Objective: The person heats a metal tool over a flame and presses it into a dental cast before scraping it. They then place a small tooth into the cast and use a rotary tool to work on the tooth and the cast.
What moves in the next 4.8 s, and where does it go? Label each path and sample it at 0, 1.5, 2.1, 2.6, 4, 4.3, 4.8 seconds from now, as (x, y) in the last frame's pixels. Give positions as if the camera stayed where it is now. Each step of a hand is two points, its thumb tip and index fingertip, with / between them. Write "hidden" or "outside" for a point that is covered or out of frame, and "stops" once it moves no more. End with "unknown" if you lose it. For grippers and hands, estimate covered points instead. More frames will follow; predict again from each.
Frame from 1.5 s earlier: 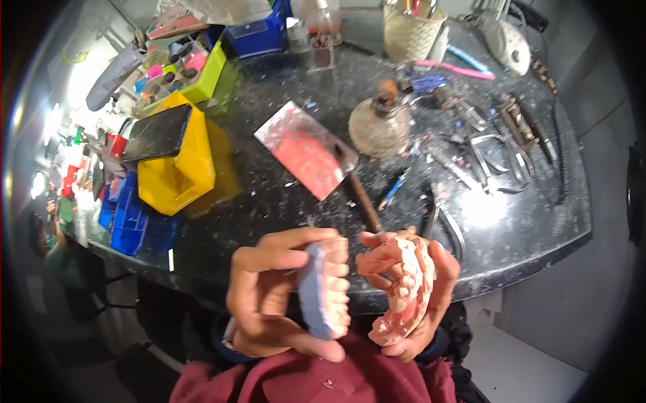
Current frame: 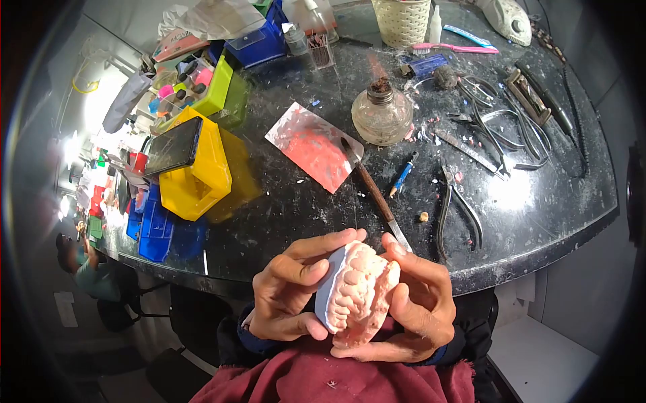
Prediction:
blue-based dental cast: (341, 285) (361, 269) (364, 280) (356, 283) (352, 278) (351, 268) (351, 265)
pink dental cast: (372, 300) (414, 277) (431, 289) (418, 290) (409, 284) (400, 275) (390, 275)
left hand: (321, 347)/(320, 272) (384, 317)/(378, 226) (395, 314)/(372, 240) (385, 303)/(366, 238) (372, 308)/(355, 240) (376, 309)/(358, 233) (342, 344)/(333, 272)
right hand: (335, 351)/(375, 295) (465, 252)/(367, 249) (473, 258)/(380, 247) (464, 257)/(366, 249) (448, 254)/(362, 248) (445, 251)/(358, 251) (364, 351)/(390, 224)

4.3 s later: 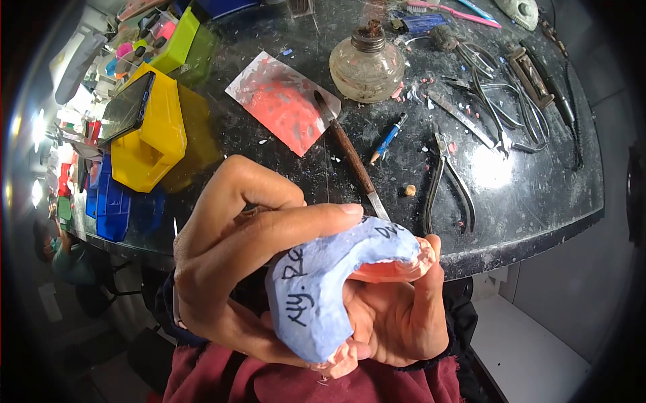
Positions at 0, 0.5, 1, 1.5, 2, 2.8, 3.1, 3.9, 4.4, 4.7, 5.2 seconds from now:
blue-based dental cast: (325, 270) (324, 261) (301, 275) (299, 285) (286, 291) (286, 285) (280, 290) (273, 306) (293, 281) (297, 281) (196, 181)
pink dental cast: (389, 271) (378, 276) (350, 294) (347, 311) (330, 320) (327, 317) (320, 324) (314, 338) (336, 300) (339, 301) (340, 269)
left hand: (359, 317)/(335, 218) (315, 358)/(300, 274) (300, 352)/(269, 299) (293, 353)/(256, 313) (279, 361)/(239, 322) (275, 358)/(236, 314) (271, 356)/(231, 316) (260, 375)/(225, 331) (284, 360)/(258, 301) (290, 359)/(265, 305) (211, 209)/(174, 163)
right hand: (443, 239)/(334, 239) (343, 368)/(380, 204) (311, 369)/(365, 238) (304, 374)/(369, 270) (303, 382)/(330, 315) (294, 373)/(342, 290) (286, 371)/(330, 316) (277, 375)/(327, 347) (300, 361)/(354, 257) (301, 368)/(362, 255) (407, 351)/(328, 215)

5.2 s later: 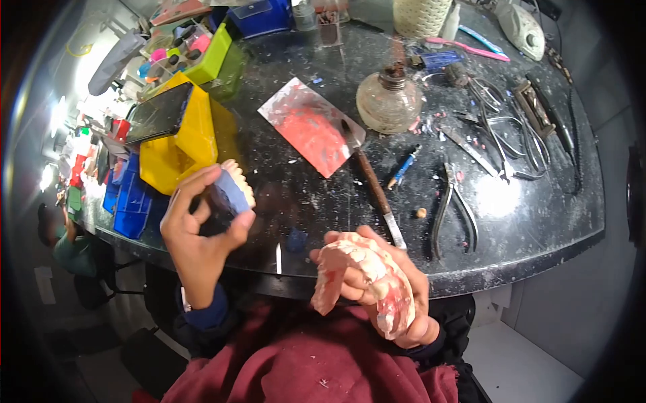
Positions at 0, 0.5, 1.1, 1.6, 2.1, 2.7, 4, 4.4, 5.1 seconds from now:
pink dental cast: (365, 270) (334, 265) (329, 228) stops
small artificial tooth: (420, 213) (420, 213) (410, 260) (395, 312) (385, 327) (385, 332) (388, 320) (387, 313) (387, 309)
left hand: (245, 217)/(214, 171) (323, 337)/(308, 237) (344, 280)/(317, 213) (386, 314)/(387, 293) (386, 326)/(382, 313) (387, 336)/(380, 323) (394, 330)/(386, 306) (383, 321)/(386, 301) (377, 313)/(384, 301)
right hand: (420, 337)/(354, 228) (405, 258)/(320, 245) (429, 226)/(429, 213) (388, 309)/(391, 296) (383, 326)/(384, 315) (384, 335)/(382, 323) (387, 325)/(390, 310) (383, 317)/(385, 306) (389, 309)/(395, 295)

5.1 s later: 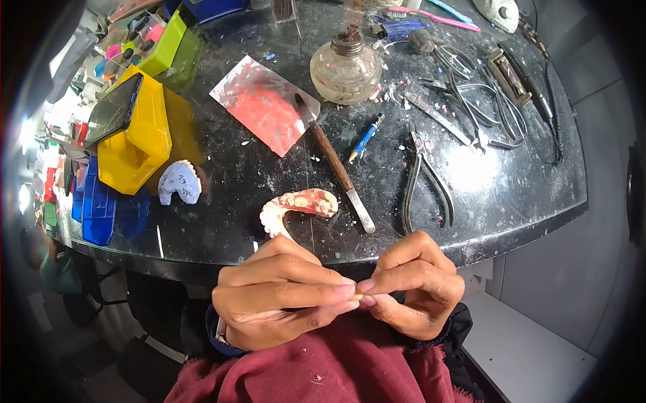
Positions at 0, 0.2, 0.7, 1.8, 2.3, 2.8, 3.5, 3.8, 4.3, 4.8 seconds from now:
small artificial tooth: (356, 297) (357, 301) (358, 307) (359, 329) (387, 336) (380, 337) (349, 269) (338, 244) stops
black rotary handpiece: (529, 84) (529, 84) (529, 84) (529, 84) (529, 84) (529, 84) (529, 84) (529, 84) (519, 72) (496, 390)
left hand: (346, 303)/(350, 291) (347, 305)/(347, 297) (355, 307)/(351, 301) (367, 320)/(356, 314) (358, 354)/(340, 327) (386, 348)/(370, 331) (267, 289)/(233, 278) (220, 258)/(212, 257) (294, 376)/(285, 344) (470, 378)/(499, 333)
right hand: (359, 297)/(363, 282) (355, 302)/(365, 288) (362, 307)/(365, 290) (351, 312)/(358, 309) (376, 321)/(388, 330) (359, 319)/(382, 324) (351, 244)/(359, 244) (444, 203)/(460, 210) (518, 77)/(526, 60) outside/(494, 398)

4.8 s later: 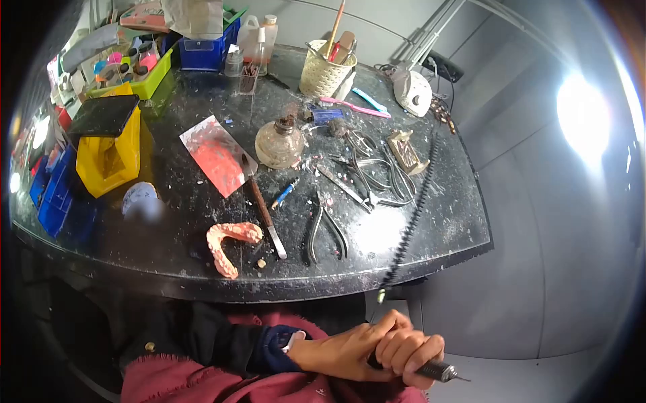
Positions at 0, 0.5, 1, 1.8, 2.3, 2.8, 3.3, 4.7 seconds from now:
black rotary handpiece: (416, 367) (395, 363) (415, 306) (386, 233) (385, 242) (387, 240) (385, 244) (389, 237)
left hand: (391, 370)/(402, 329) (367, 359)/(368, 354) (401, 343)/(401, 325) (409, 279)/(385, 280) (405, 282)/(384, 284) (407, 278)/(386, 281) (404, 282)/(383, 285) (407, 272)/(392, 276)
right hand: (412, 378)/(412, 363) (422, 374)/(399, 361) (484, 256)/(456, 269) (420, 138)/(418, 150) (418, 148)/(413, 143) (414, 156)/(411, 145) (415, 159)/(415, 147) (412, 166)/(400, 163)

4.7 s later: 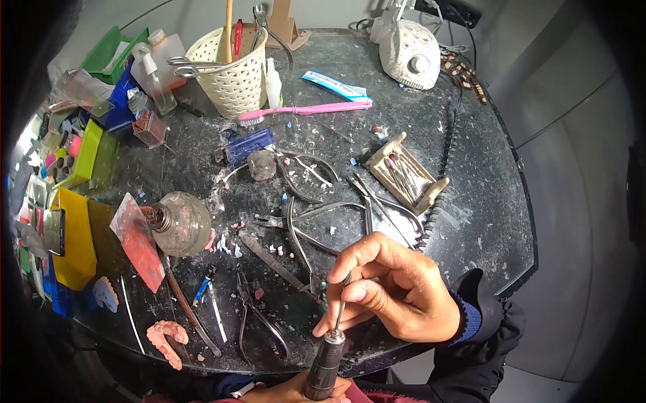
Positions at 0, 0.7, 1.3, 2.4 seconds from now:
black rotary handpiece: (325, 367) outside outside (177, 392)
metal bur with thick grinding head: (343, 299) (398, 394) (95, 382) (162, 373)
left hand: (352, 401)/outside outside (182, 385)/(181, 377) (168, 389)/(148, 387)
right hand: (349, 288)/(329, 274) outside unknown

